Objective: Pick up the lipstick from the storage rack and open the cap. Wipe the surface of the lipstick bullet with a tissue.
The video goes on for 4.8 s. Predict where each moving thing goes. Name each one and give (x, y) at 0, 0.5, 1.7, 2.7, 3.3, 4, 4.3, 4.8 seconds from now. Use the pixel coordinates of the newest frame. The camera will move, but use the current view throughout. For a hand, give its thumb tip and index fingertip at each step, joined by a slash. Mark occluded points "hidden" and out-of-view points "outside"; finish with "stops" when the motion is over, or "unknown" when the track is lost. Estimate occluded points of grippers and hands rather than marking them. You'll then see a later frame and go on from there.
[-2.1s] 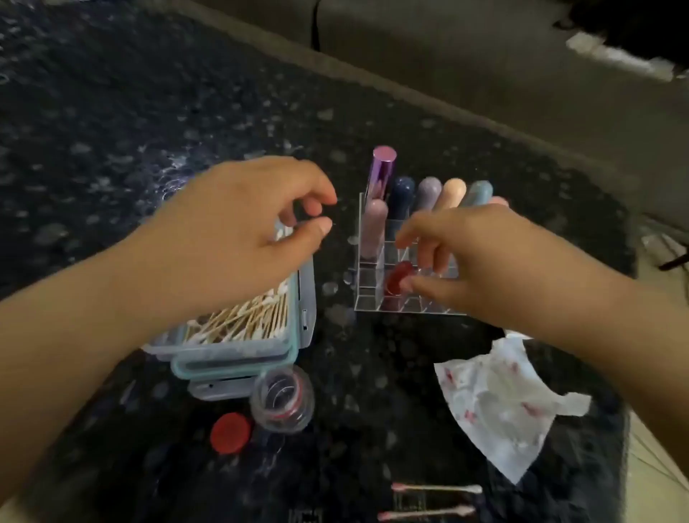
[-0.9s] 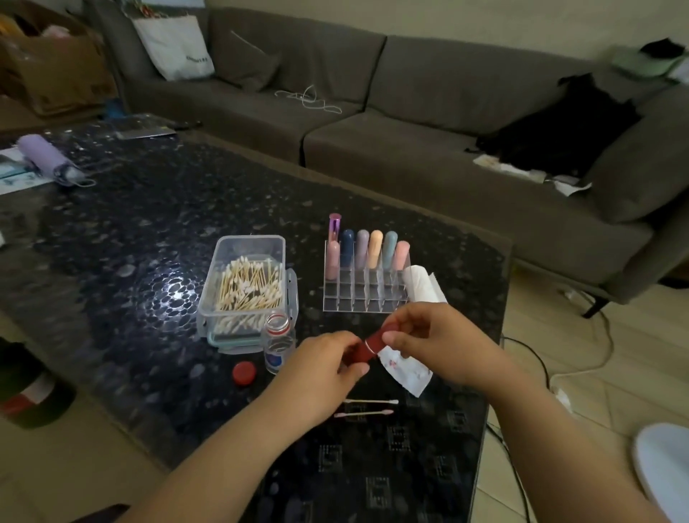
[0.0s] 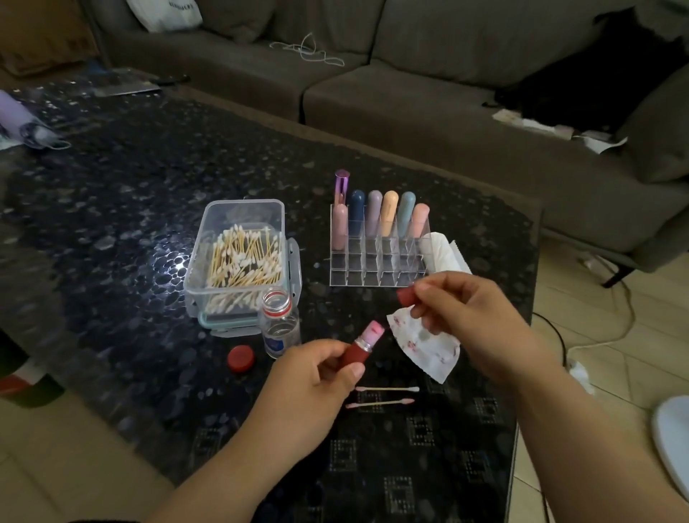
red lipstick tube: (362, 345) (346, 341) (390, 342) (399, 349) (394, 339) (399, 343) (398, 334) (400, 336)
red lipstick cap: (408, 295) (376, 341) stops
left hand: (359, 363)/(369, 366) (341, 359)/(351, 351) (389, 356)/(403, 345) (390, 344)/(433, 369) (391, 344)/(406, 350) (386, 342)/(428, 362) (400, 363)/(402, 348) (392, 351)/(414, 357)
right hand: (414, 287)/(402, 295) (376, 341)/(374, 323) (402, 334)/(386, 320) (414, 329)/(396, 327) (404, 325)/(389, 319) (413, 327)/(394, 323) (406, 325)/(389, 318) (404, 323)/(389, 322)

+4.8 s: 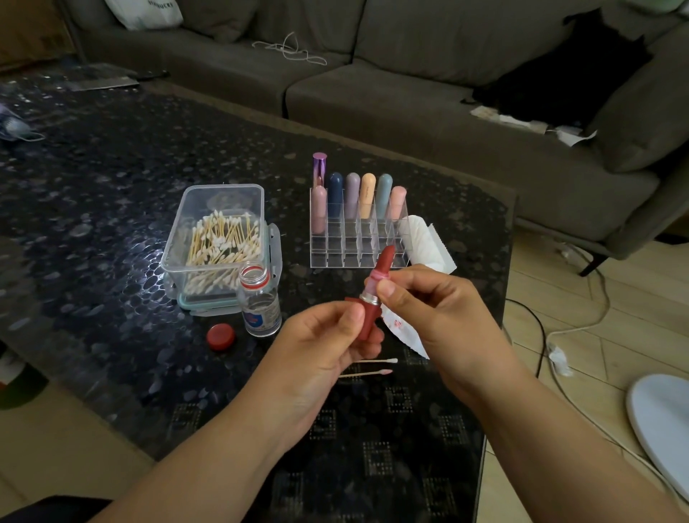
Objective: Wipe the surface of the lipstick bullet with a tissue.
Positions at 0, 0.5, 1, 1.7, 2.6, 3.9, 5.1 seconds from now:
red lipstick tube: (371, 297) (363, 292) (370, 293) (342, 274) (343, 273) (377, 284) (392, 276)
stained white tissue: (403, 329) (403, 329) (416, 308) (392, 299) (382, 310) (400, 289) (396, 283)
left hand: (363, 309)/(386, 317) (360, 311)/(372, 306) (375, 313)/(382, 303) (351, 299)/(367, 295) (351, 297)/(358, 283) (385, 309)/(391, 303) (388, 322)/(396, 315)
right hand: (376, 286)/(363, 286) (410, 282)/(411, 266) (430, 307)/(437, 326) (408, 303)/(415, 300) (402, 296)/(398, 296) (388, 284)/(360, 278) (396, 275)/(360, 275)

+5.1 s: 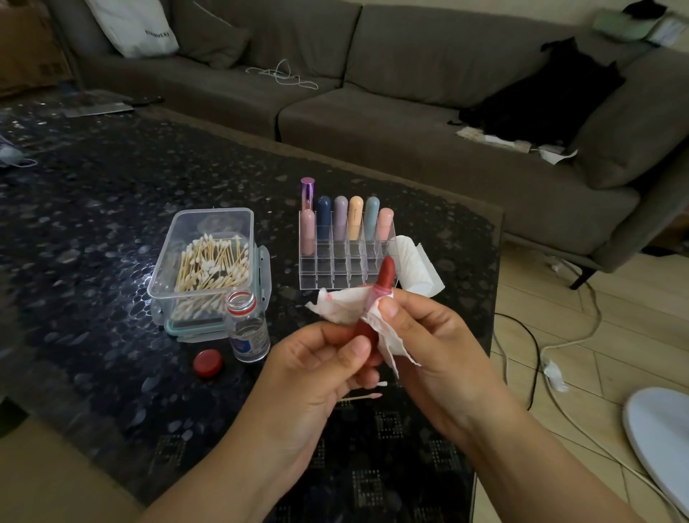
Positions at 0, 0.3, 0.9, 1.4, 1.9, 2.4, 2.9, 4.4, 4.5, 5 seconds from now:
left hand: (372, 349)/(381, 340) (383, 347)/(373, 334) (378, 354)/(366, 337) (379, 348)/(370, 334) (383, 341)/(378, 345) (361, 334)/(384, 342) (354, 326)/(389, 341) (376, 346)/(371, 329) (376, 332)/(373, 324) (366, 340)/(364, 321)

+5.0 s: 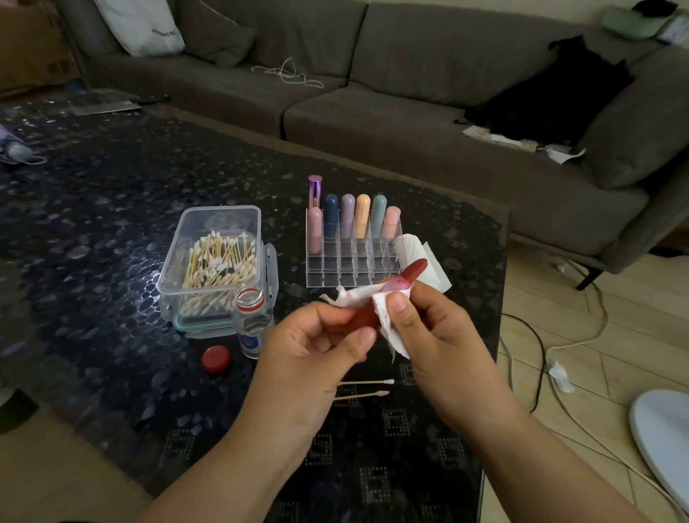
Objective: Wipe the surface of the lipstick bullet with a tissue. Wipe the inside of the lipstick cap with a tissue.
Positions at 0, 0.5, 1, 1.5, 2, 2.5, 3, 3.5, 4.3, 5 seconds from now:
red lipstick tube: (385, 298) (382, 303) (351, 319) (341, 335) (323, 329) (331, 336) stops
red lipstick cap: hidden hidden (362, 338) (362, 338) (342, 331) (377, 327) (372, 333) (332, 372) (343, 397) (321, 365)
stained white tissue: (384, 308) (385, 316) (413, 314) (390, 343) (362, 353) (397, 368) (396, 375) (362, 421) (379, 435) (367, 383)
left hand: (376, 337)/(373, 318) (373, 338)/(369, 322) (359, 345)/(366, 335) (345, 347)/(357, 350) (333, 345)/(334, 344) (339, 342)/(334, 338) (328, 354)/(319, 358) (330, 352)/(359, 362) (346, 374)/(358, 380) (318, 346)/(341, 351)
right hand: (391, 295)/(354, 297) (388, 300)/(359, 299) (413, 304)/(410, 310) (391, 321)/(385, 310) (337, 327)/(348, 323) (370, 329)/(373, 325) (371, 332)/(360, 325) (324, 385)/(316, 361) (329, 429)/(358, 357) (351, 368)/(348, 364)

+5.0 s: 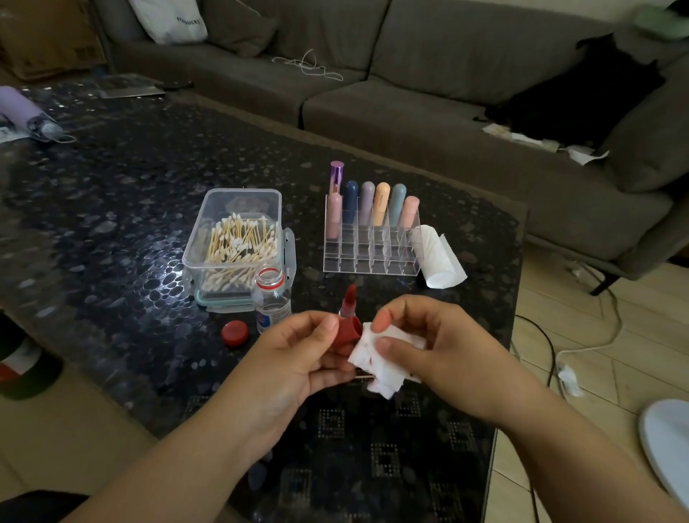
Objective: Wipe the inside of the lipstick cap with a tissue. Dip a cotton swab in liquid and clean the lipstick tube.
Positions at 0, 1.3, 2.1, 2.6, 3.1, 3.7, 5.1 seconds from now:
red lipstick cap: (346, 332) (360, 341) (367, 354) (376, 347) (371, 353) (364, 349) (310, 344)
stained white tissue: (384, 358) (403, 360) (412, 365) (418, 361) (413, 366) (412, 368) (384, 323)
left hand: (339, 321)/(359, 328) (354, 321)/(369, 347) (364, 325)/(373, 366) (368, 328)/(377, 353) (368, 327)/(375, 358) (373, 357)/(380, 342) (319, 349)/(330, 335)
right hand: (369, 344)/(367, 339) (372, 345)/(372, 353) (373, 355)/(390, 318) (378, 345)/(405, 327) (376, 350)/(408, 341) (377, 351)/(404, 349) (367, 350)/(363, 347)

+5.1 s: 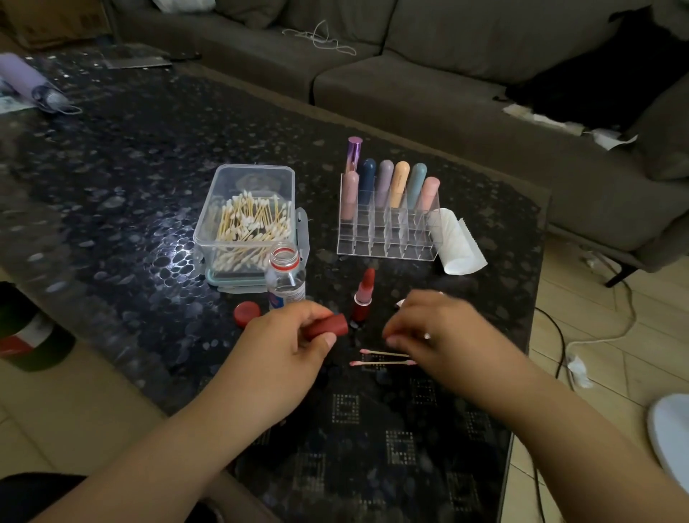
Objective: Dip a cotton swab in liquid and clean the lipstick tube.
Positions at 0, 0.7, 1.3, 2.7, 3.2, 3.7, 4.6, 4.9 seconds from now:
red lipstick cap: (327, 328) (323, 342) (322, 341) (317, 340) (317, 340) (317, 340) hidden hidden
cotton swab with one pink and one white tip: (385, 354) (377, 334) (392, 331) (346, 260) (341, 274) (353, 258) (449, 293) (452, 301)
small clear bottle with blue label: (286, 279) (286, 279) (286, 279) (298, 271) (306, 275) (293, 277) (288, 281) (288, 281)
left hand: (335, 333)/(348, 320) (334, 343)/(341, 333) (332, 348)/(327, 323) (312, 296)/(296, 252) (302, 304)/(300, 250) (314, 296)/(298, 266) (372, 306)/(350, 278) (372, 297)/(357, 288)
right hand: (384, 335)/(379, 333) (378, 329)/(378, 331) (399, 331)/(384, 337) (351, 266)/(344, 262) (356, 277)/(341, 272) (367, 260)/(356, 255) (451, 293)/(444, 299) (452, 300)/(447, 309)

